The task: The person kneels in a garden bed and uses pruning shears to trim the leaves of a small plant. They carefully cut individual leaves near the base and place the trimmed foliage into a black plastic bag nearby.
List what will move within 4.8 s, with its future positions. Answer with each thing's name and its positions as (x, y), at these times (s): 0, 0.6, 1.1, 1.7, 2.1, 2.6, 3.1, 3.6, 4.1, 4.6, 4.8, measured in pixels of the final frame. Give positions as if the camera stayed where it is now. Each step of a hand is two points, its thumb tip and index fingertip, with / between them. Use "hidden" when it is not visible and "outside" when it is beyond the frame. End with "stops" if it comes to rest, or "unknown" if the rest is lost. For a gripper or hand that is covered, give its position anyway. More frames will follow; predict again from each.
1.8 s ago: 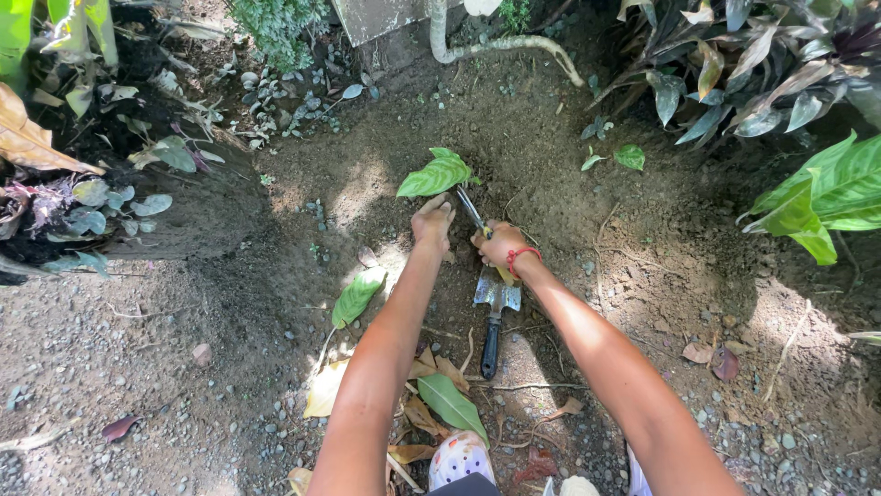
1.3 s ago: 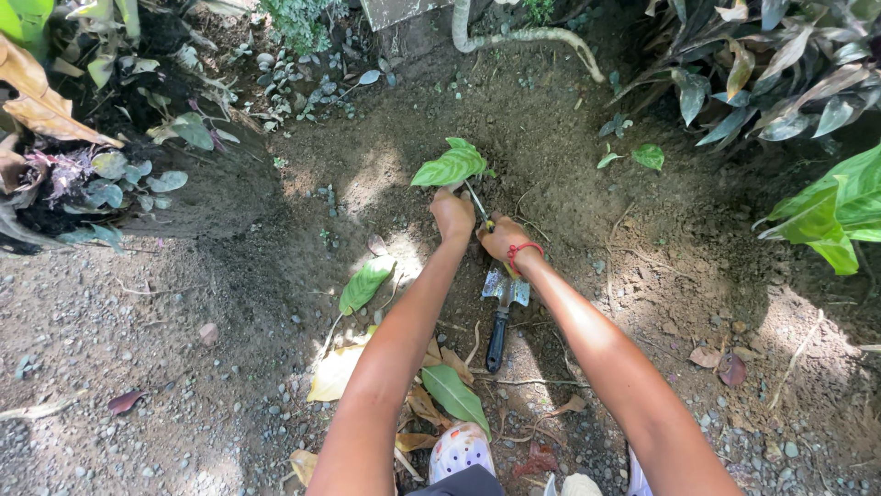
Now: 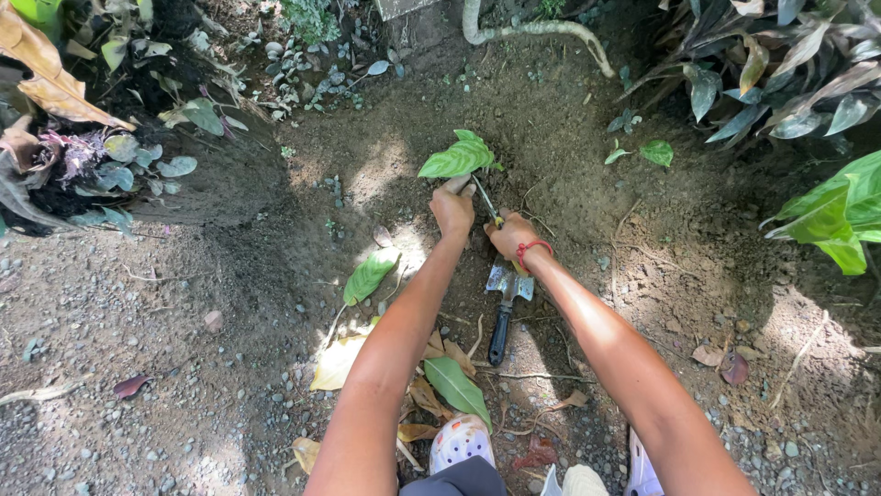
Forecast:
yellow-handled pruning shears: (496, 216) (493, 217) (494, 218) (492, 216) (495, 217) (494, 218) (495, 217) (493, 219) (497, 216) (528, 218) (539, 220)
left hand: (472, 186)/(465, 175) (469, 189)/(465, 182) (470, 187)/(467, 178) (465, 184)/(463, 174) (472, 185)/(468, 175) (469, 185)/(467, 176) (470, 184)/(467, 178) (468, 187)/(465, 180) (466, 185)/(465, 178) (471, 188)/(465, 179) (489, 195)/(481, 186)
right hand: (488, 227)/(498, 225) (479, 230)/(490, 228) (486, 227)/(497, 221) (482, 229)/(493, 220) (490, 224)/(500, 219) (481, 230)/(490, 230) (490, 225)/(501, 219) (482, 229)/(497, 226) (493, 225)/(502, 219) (522, 236)/(513, 228) (529, 230)/(525, 233)

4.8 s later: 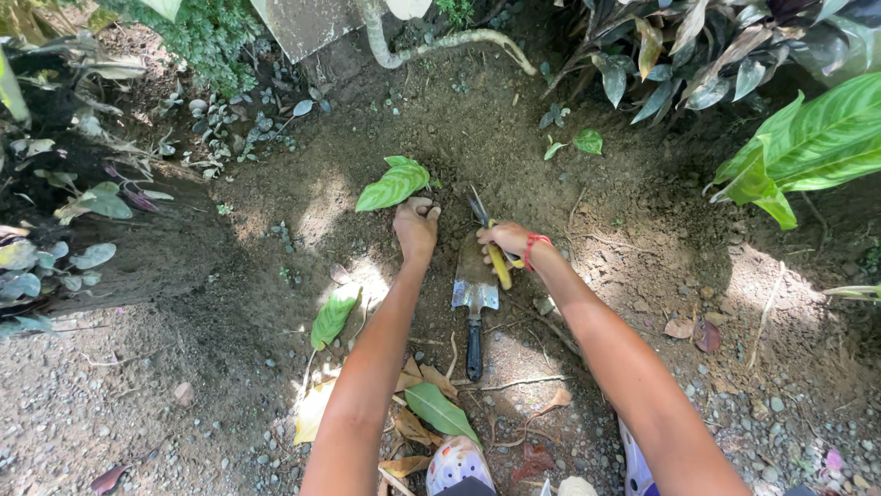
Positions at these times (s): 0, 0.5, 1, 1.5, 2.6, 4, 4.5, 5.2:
yellow-handled pruning shears: (489, 225) (482, 210) (474, 227) (487, 226) (450, 225) (448, 231) (448, 232) (451, 226)
left hand: (436, 210)/(427, 203) (436, 211)/(426, 203) (433, 203)/(428, 193) (448, 206)/(437, 196) (419, 205)/(416, 201) (417, 201)/(414, 197) (414, 206)/(411, 196) (397, 198)/(406, 191)
right hand: (481, 237)/(478, 240) (490, 224)/(492, 207) (481, 240)/(478, 219) (478, 243)/(482, 242) (445, 238)/(457, 230) (443, 243)/(455, 230) (442, 244)/(455, 231) (447, 238)/(456, 227)

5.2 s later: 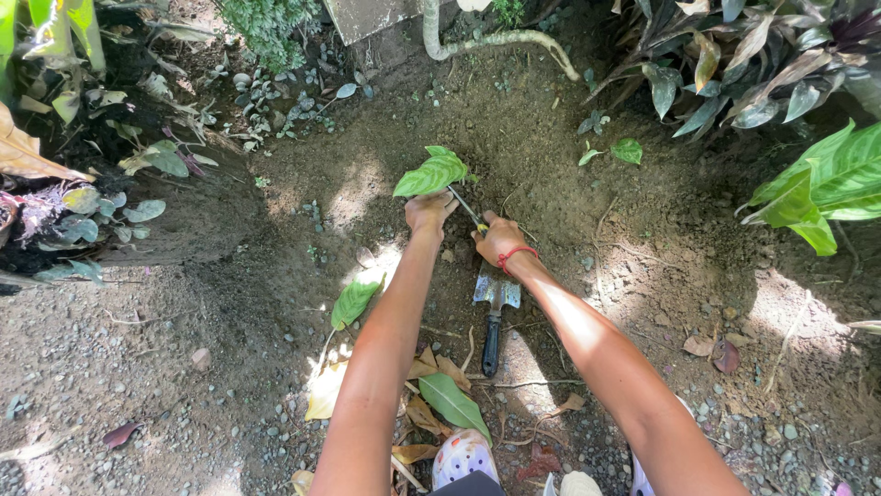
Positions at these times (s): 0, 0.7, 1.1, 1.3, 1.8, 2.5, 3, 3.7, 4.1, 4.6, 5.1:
yellow-handled pruning shears: (479, 223) (479, 227) (487, 231) (515, 217) (511, 197) (489, 220) (505, 233) (506, 237) (490, 245) (489, 232) (499, 236)
left hand: (428, 192)/(437, 186) (446, 198)/(445, 195) (448, 202)/(443, 197) (479, 212)/(434, 185) (456, 205)/(442, 189) (450, 207)/(437, 191) (479, 271)/(446, 233) (453, 228)/(446, 221) (450, 214)/(438, 205) (451, 205)/(440, 196) (449, 203)/(440, 192)
right hand: (474, 235)/(484, 225) (474, 239)/(488, 224) (481, 242)/(494, 225) (504, 231)/(514, 225) (499, 210)/(511, 203) (483, 233)/(493, 233) (493, 236)/(497, 246) (499, 251)/(495, 248) (482, 261)/(492, 251) (484, 244)/(498, 231) (489, 249)/(500, 244)

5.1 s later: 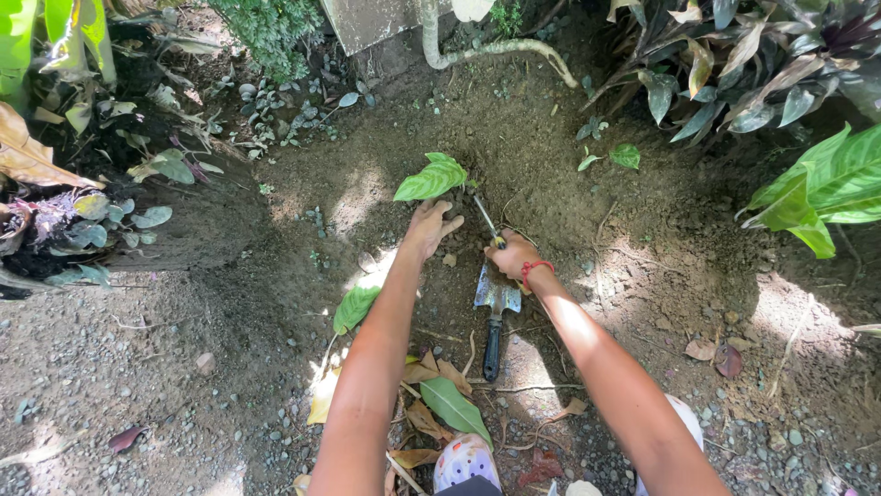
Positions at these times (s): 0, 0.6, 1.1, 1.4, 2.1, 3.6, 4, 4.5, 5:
yellow-handled pruning shears: (497, 237) (488, 237) (482, 239) (479, 240) (484, 241) (485, 240) (490, 241) (536, 230) (530, 234)
left hand: (447, 205)/(438, 195) (447, 205)/(443, 200) (448, 209)/(439, 204) (447, 208)/(451, 204) (443, 210)/(446, 202) (443, 202)/(444, 189) (430, 210)/(442, 207) (456, 221)/(453, 210) (498, 207)/(500, 196)
right hand: (487, 250)/(498, 246) (486, 247)/(492, 239) (474, 252)/(486, 239) (472, 250)/(485, 240) (476, 257)/(486, 249) (479, 250)/(486, 244) (478, 246)/(481, 254) (523, 241)/(533, 230) (516, 241)/(534, 227)

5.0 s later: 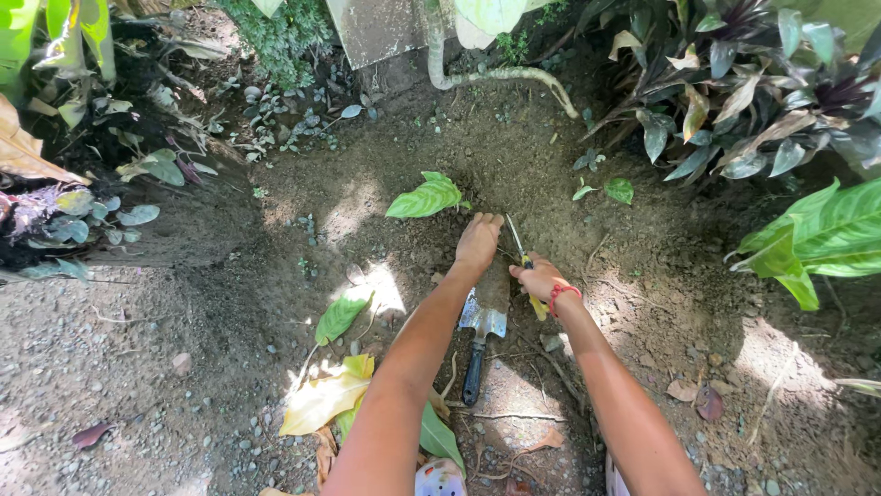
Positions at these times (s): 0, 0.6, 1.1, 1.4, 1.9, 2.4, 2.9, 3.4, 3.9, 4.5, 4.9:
yellow-handled pruning shears: (526, 260) (478, 268) (467, 260) (468, 261) (465, 261) (465, 265) (463, 262) (470, 258) (490, 252) (504, 211) (512, 228)
left hand: (497, 231)/(499, 221) (442, 232)/(442, 223) (447, 226)/(444, 220) (445, 224)/(443, 219) (442, 224)/(443, 220) (435, 224)/(435, 221) (440, 225)/(440, 222) (439, 221)/(437, 215) (452, 238)/(435, 216) (443, 233)/(432, 219) (444, 231)/(442, 225)
right hand: (512, 268)/(531, 254) (465, 279)/(472, 279) (459, 272)/(469, 263) (462, 272)/(472, 265) (456, 273)/(470, 256) (457, 277)/(469, 274) (456, 273)/(470, 259) (461, 273)/(476, 265) (497, 271)/(500, 246) (492, 225)/(508, 206) (512, 247)/(515, 223)

